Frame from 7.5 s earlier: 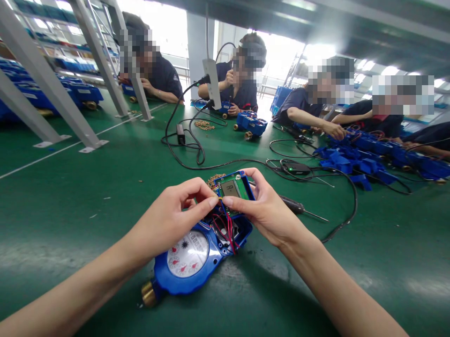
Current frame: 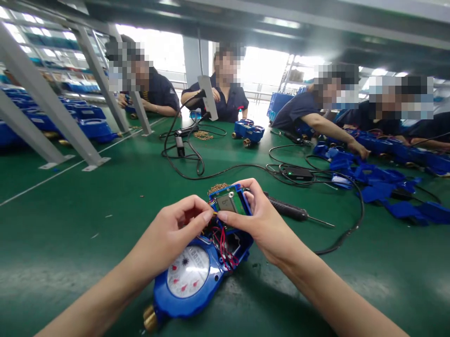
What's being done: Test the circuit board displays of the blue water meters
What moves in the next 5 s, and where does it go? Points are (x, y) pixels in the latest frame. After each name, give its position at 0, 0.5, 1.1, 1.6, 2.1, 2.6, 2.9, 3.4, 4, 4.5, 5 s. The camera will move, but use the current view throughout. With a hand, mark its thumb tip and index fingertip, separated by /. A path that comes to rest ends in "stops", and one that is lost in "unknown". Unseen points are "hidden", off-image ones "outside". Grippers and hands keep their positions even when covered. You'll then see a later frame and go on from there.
left hand: (215, 212)/(210, 221) (210, 214)/(210, 223) (215, 213)/(210, 227) (214, 214)/(210, 227) (214, 213)/(210, 226) (212, 214)/(207, 225) (215, 214)/(211, 228) (216, 216)/(210, 230) (220, 220)/(231, 180) (226, 224)/(252, 192) (228, 221)/(229, 186)
right hand: (216, 216)/(234, 190) (215, 218)/(232, 193) (217, 213)/(234, 191) (214, 215)/(230, 189) (215, 214)/(230, 191) (216, 215)/(228, 189) (215, 217)/(229, 190) (215, 217)/(230, 191) (221, 217)/(230, 181) (230, 223)/(229, 177) (259, 208)/(262, 185)

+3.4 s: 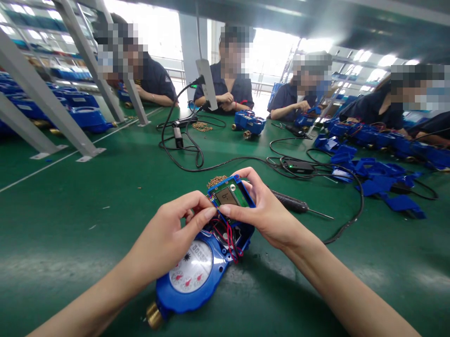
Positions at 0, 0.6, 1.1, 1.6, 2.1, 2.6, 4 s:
blue water meter: (199, 259) (200, 256) (202, 254) (199, 252) (194, 258) (189, 262) (188, 270)
LCD circuit board in blue tray: (229, 195) (231, 193) (235, 198) (230, 198) (202, 202) (187, 203) (188, 216)
left hand: (217, 208)/(211, 222) (222, 212)/(233, 171) (227, 217)/(256, 183) (229, 213)/(230, 177) (207, 215)/(193, 183) (187, 215)/(171, 182) (192, 227)/(175, 190)
right hand: (217, 209)/(232, 183) (222, 209)/(231, 172) (232, 216)/(231, 168) (263, 200)/(265, 177) (197, 267)/(204, 202) (229, 205)/(235, 193) (219, 218)/(224, 227)

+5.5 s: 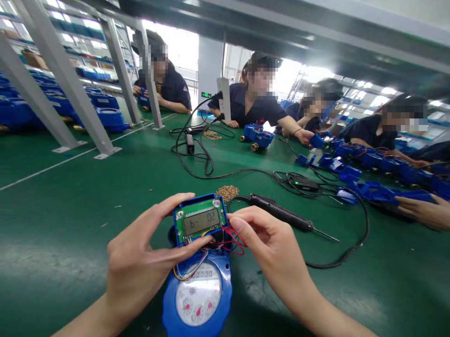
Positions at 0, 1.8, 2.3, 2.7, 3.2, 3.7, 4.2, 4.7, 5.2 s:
left hand: (202, 230)/(190, 197) (198, 230)/(184, 196) (202, 237)/(183, 198) (204, 240)/(185, 198) (207, 223)/(193, 196) (206, 224)/(193, 196) (204, 224)/(193, 197) (205, 228)/(192, 198) (203, 223)/(193, 197)
right hand: (226, 218)/(224, 227) (220, 232)/(231, 213) (225, 228)/(220, 216) (223, 229)/(223, 230) (217, 232)/(221, 233) (194, 257)/(200, 254) (220, 230)/(229, 245) (219, 233)/(225, 237) (191, 261)/(200, 247)

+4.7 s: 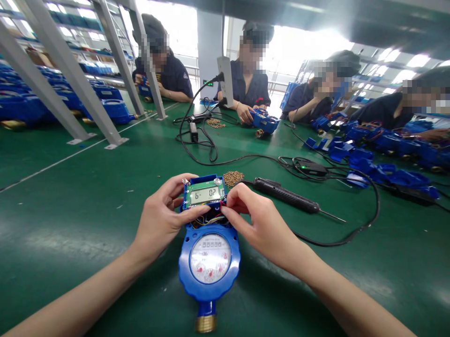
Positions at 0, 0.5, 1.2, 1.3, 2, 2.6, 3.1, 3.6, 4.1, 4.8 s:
blue water meter: (210, 246) (208, 248) (215, 245) (216, 246) (214, 246) (213, 246) (221, 227) (213, 239) (222, 243) (215, 244)
LCD circuit board in blue tray: (205, 194) (205, 191) (209, 198) (209, 198) (210, 198) (207, 203) (204, 217) (210, 203) (221, 203) (214, 204)
left hand: (210, 205)/(197, 178) (208, 200)/(197, 177) (211, 212)/(201, 181) (211, 211)/(201, 181) (215, 209)/(203, 182) (212, 215)/(200, 183) (195, 244)/(193, 194) (214, 210)/(203, 189) (228, 214)/(214, 192) (223, 214)/(209, 191)
right hand: (224, 209)/(229, 212) (198, 232)/(207, 221) (230, 207)/(235, 210) (231, 207)/(234, 204) (221, 217)/(235, 200) (227, 215)/(230, 213) (238, 219)/(229, 226) (227, 210)/(229, 212) (234, 214)/(230, 199) (237, 222)/(231, 220)

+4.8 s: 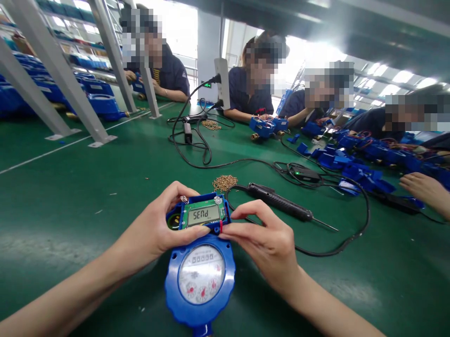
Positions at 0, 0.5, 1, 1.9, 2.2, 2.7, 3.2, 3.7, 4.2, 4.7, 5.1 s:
right hand: (227, 234)/(220, 232) (243, 220)/(229, 215) (225, 228)/(226, 223) (225, 214)/(234, 213) (222, 210)/(235, 208) (223, 231)/(227, 230) (224, 231)/(221, 234) (233, 225)/(231, 230) (237, 220)/(236, 224) (228, 228)/(223, 200) (217, 211)/(208, 199)

